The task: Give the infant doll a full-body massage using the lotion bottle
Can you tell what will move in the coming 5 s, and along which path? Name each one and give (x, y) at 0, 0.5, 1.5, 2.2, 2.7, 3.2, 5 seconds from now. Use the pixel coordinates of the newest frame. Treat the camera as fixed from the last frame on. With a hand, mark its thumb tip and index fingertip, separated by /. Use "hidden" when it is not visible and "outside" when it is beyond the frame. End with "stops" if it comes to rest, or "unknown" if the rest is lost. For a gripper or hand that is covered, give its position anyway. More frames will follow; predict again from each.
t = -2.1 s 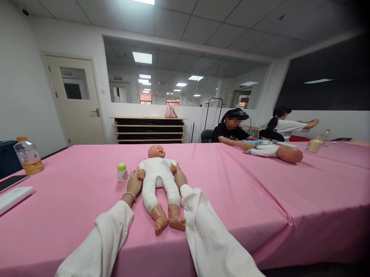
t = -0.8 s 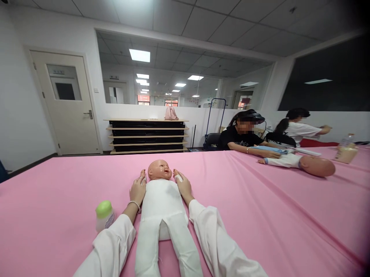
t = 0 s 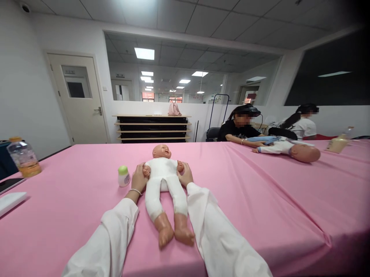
left hand: (147, 172)/(144, 162) (141, 185)/(141, 173) (148, 159)/(147, 158) (140, 161)/(130, 158) (138, 163)/(133, 159) (144, 162)/(138, 153) (140, 162)/(140, 157)
right hand: (177, 169)/(179, 161) (181, 184)/(181, 173) (179, 152)/(178, 156) unknown

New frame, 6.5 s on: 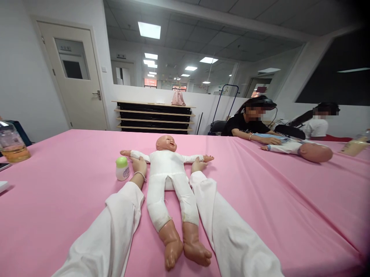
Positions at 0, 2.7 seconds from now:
left hand: (140, 157)/(129, 154) (147, 153)/(139, 143)

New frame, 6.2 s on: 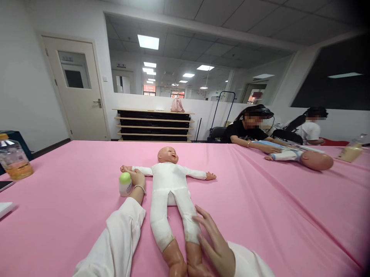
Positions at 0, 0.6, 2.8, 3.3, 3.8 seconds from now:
left hand: (135, 169)/(124, 166) (135, 171)/(128, 167) (137, 176)/(128, 171) stops
right hand: (200, 230)/(194, 212) (208, 260)/(204, 236) unknown

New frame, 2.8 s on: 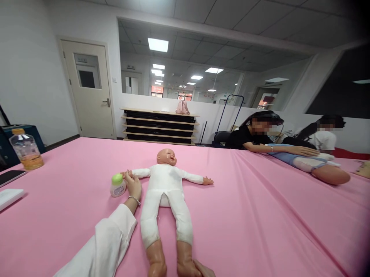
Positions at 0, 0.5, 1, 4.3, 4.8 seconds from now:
infant doll with white cloth body: (165, 186) (164, 185) (165, 185) (167, 178) (166, 181)
left hand: (135, 174)/(127, 169) (135, 175)/(127, 169) (135, 174)/(126, 169) (169, 167)/(171, 163) (150, 158)/(149, 155)

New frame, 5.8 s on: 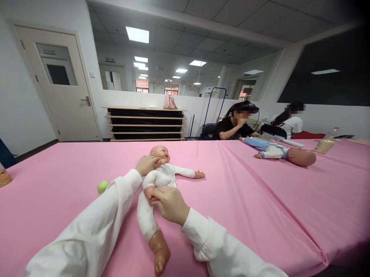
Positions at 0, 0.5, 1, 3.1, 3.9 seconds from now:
right hand: (154, 201)/(150, 201) (198, 259)/(196, 249) (206, 250)/(199, 231) (188, 150)/(189, 146) (157, 165)/(156, 161)

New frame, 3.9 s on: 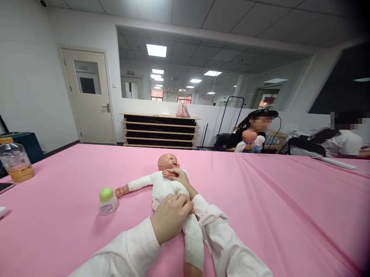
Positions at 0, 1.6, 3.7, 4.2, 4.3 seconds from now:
left hand: (184, 209)/(188, 209) (154, 250)/(152, 262) unknown
right hand: (167, 175)/(167, 170) (214, 171)/(211, 167) (212, 176)/(216, 177) (205, 175)/(218, 177) (203, 174)/(216, 176)

